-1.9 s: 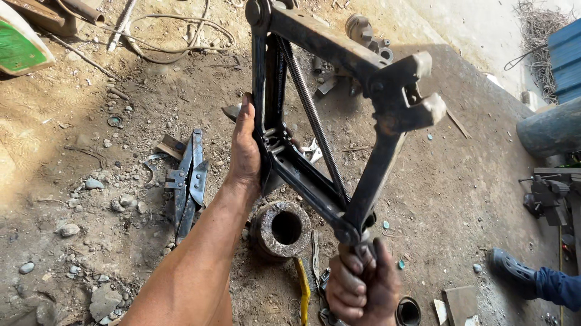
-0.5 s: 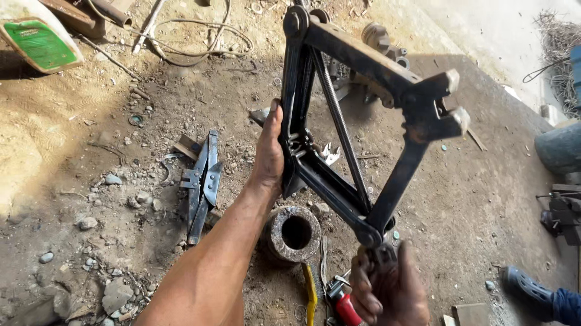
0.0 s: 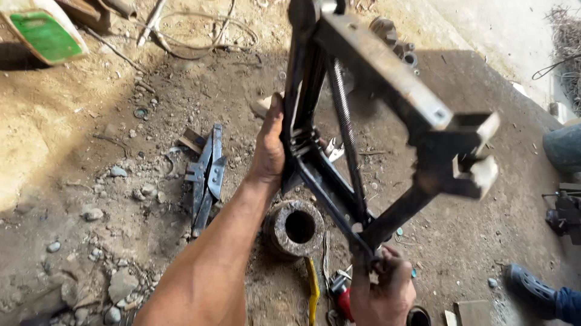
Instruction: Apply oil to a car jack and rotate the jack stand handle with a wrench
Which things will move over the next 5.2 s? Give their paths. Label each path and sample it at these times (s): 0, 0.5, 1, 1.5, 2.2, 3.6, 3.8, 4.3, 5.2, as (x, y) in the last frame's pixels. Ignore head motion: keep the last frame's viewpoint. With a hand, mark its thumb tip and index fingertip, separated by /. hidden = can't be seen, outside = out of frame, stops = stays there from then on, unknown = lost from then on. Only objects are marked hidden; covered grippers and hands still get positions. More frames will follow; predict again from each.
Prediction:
black metal scissor car jack: (363, 131) (351, 128) (362, 121) (362, 127) (369, 136) (347, 122) (348, 125) (348, 128) (357, 130)
left hand: (272, 105)/(315, 116) (263, 105)/(310, 109) (272, 114)/(293, 97) (272, 111)/(299, 111) (284, 112)/(318, 121) (264, 111)/(286, 98) (268, 106)/(302, 100) (267, 107)/(293, 96) (273, 112)/(304, 127)
right hand: (352, 263)/(374, 270) (412, 268)/(377, 295) (401, 264)/(389, 245) (369, 256)/(390, 261) (368, 273)/(394, 262) (384, 261)/(401, 244) (415, 246)/(374, 265) (365, 269)/(396, 266) (400, 266)/(432, 268)

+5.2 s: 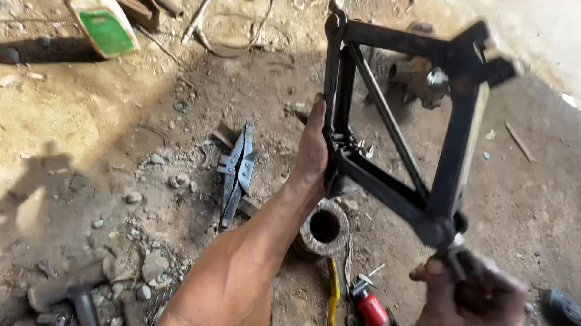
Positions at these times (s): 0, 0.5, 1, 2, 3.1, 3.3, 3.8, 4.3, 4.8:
black metal scissor car jack: (399, 127) (389, 116) (371, 106) (370, 113) (379, 115) (376, 113) (371, 107) (369, 109) (375, 113)
left hand: (315, 106)/(343, 123) (312, 109)/(347, 131) (302, 98)/(310, 104) (293, 93)/(320, 84) (301, 96)/(333, 95) (294, 96)/(320, 93) (292, 90)/(326, 99) (292, 90)/(328, 94) (293, 95)/(310, 91)
right hand: (437, 267)/(473, 272) (533, 241)/(446, 258) (474, 228)/(416, 257) (379, 262)/(397, 269) (434, 266)/(397, 241) (435, 251)/(394, 278) (397, 247)/(423, 254) (407, 251)/(390, 262) (432, 240)/(390, 260)

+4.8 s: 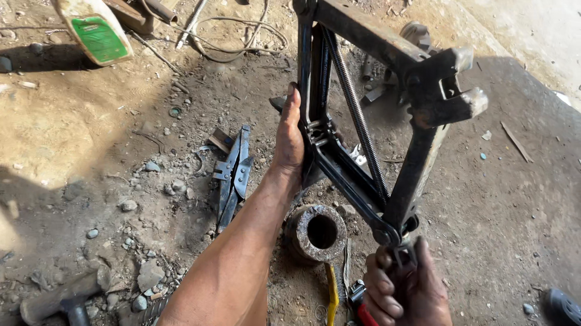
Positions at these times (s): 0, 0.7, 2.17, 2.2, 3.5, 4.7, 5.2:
black metal scissor car jack: (370, 120) (368, 117) (372, 128) (372, 128) (373, 126) (378, 130) (366, 122)
left hand: (288, 102)/(306, 97) (295, 102)/(331, 115) (304, 104)/(334, 111) (305, 106)/(334, 107) (295, 99)/(336, 111) (301, 103)/(328, 96) (288, 99)/(317, 89)
right hand: (430, 247)/(387, 267) (434, 248)/(391, 273) (394, 259)/(416, 256) (397, 266)/(416, 251) (394, 279)/(397, 266) (429, 266)/(388, 287) (390, 261)/(413, 258)

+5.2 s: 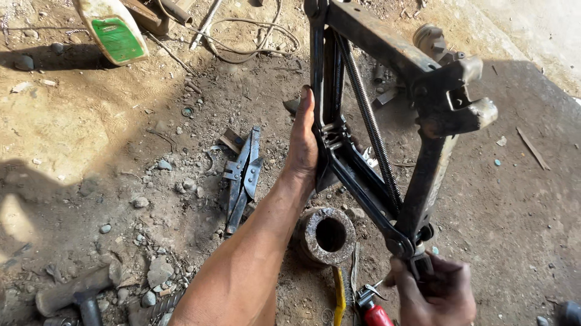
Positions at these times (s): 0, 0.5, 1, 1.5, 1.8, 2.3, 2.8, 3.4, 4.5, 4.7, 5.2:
black metal scissor car jack: (381, 125) (380, 124) (377, 134) (385, 134) (379, 134) (372, 133) (374, 130) (369, 126) (370, 123) (374, 127) (382, 129)
left hand: (303, 100)/(332, 91) (306, 99)/(329, 93) (306, 106)/(317, 100) (315, 105)/(336, 96) (306, 104)/(333, 109) (301, 108)/(313, 95) (305, 99)/(346, 105) (297, 96)/(335, 98) (296, 93)/(325, 105) (295, 101)/(307, 90) (306, 102)/(316, 93)
right hand: (402, 267)/(426, 265) (407, 269)/(410, 273) (391, 281)/(400, 247) (410, 267)/(443, 269) (455, 278)/(409, 276) (398, 264)/(423, 261) (436, 280)/(403, 293) (444, 274)/(406, 279) (399, 264)/(425, 264) (435, 260)/(391, 288) (416, 271)/(427, 252)

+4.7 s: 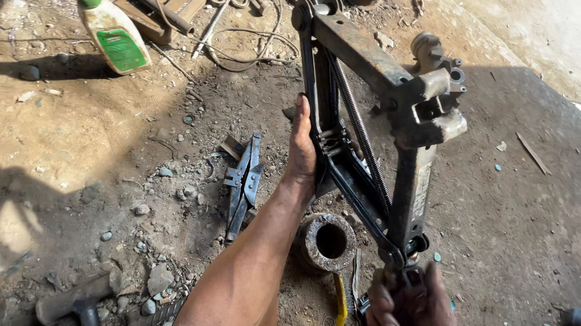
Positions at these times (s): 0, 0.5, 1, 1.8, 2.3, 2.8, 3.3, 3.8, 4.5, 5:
black metal scissor car jack: (372, 134) (380, 136) (367, 132) (360, 139) (364, 142) (359, 143) (363, 141) (359, 143) (351, 135) (354, 133)
left hand: (294, 109)/(306, 99) (305, 111)/(315, 101) (301, 101)/(341, 107) (292, 117)/(299, 101) (302, 114)/(304, 101) (300, 109)/(330, 104) (299, 118)/(299, 101) (298, 117)/(311, 103) (285, 141)/(286, 106) (288, 129)/(290, 105)
right hand: (435, 266)/(391, 294) (416, 277)/(427, 258) (428, 273)/(394, 289) (420, 272)/(391, 288) (393, 275)/(414, 275) (412, 291)/(385, 305) (391, 281)/(406, 268) (388, 279)/(407, 284) (427, 282)/(397, 296) (400, 290)/(429, 291)

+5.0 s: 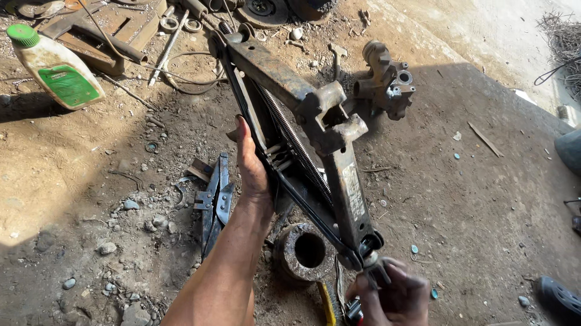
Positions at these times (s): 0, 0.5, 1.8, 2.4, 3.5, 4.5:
black metal scissor car jack: (304, 143) (310, 155) (331, 154) (341, 165) (333, 163) (309, 167)
left hand: (241, 147)/(244, 123) (247, 130)/(275, 118) (267, 132)/(274, 116) (279, 147)/(306, 162) (274, 135)/(288, 129) (245, 131)/(261, 109)
right hand: (366, 288)/(391, 283) (343, 285)/(362, 286) (356, 286)/(383, 288) (407, 263)/(405, 261) unknown

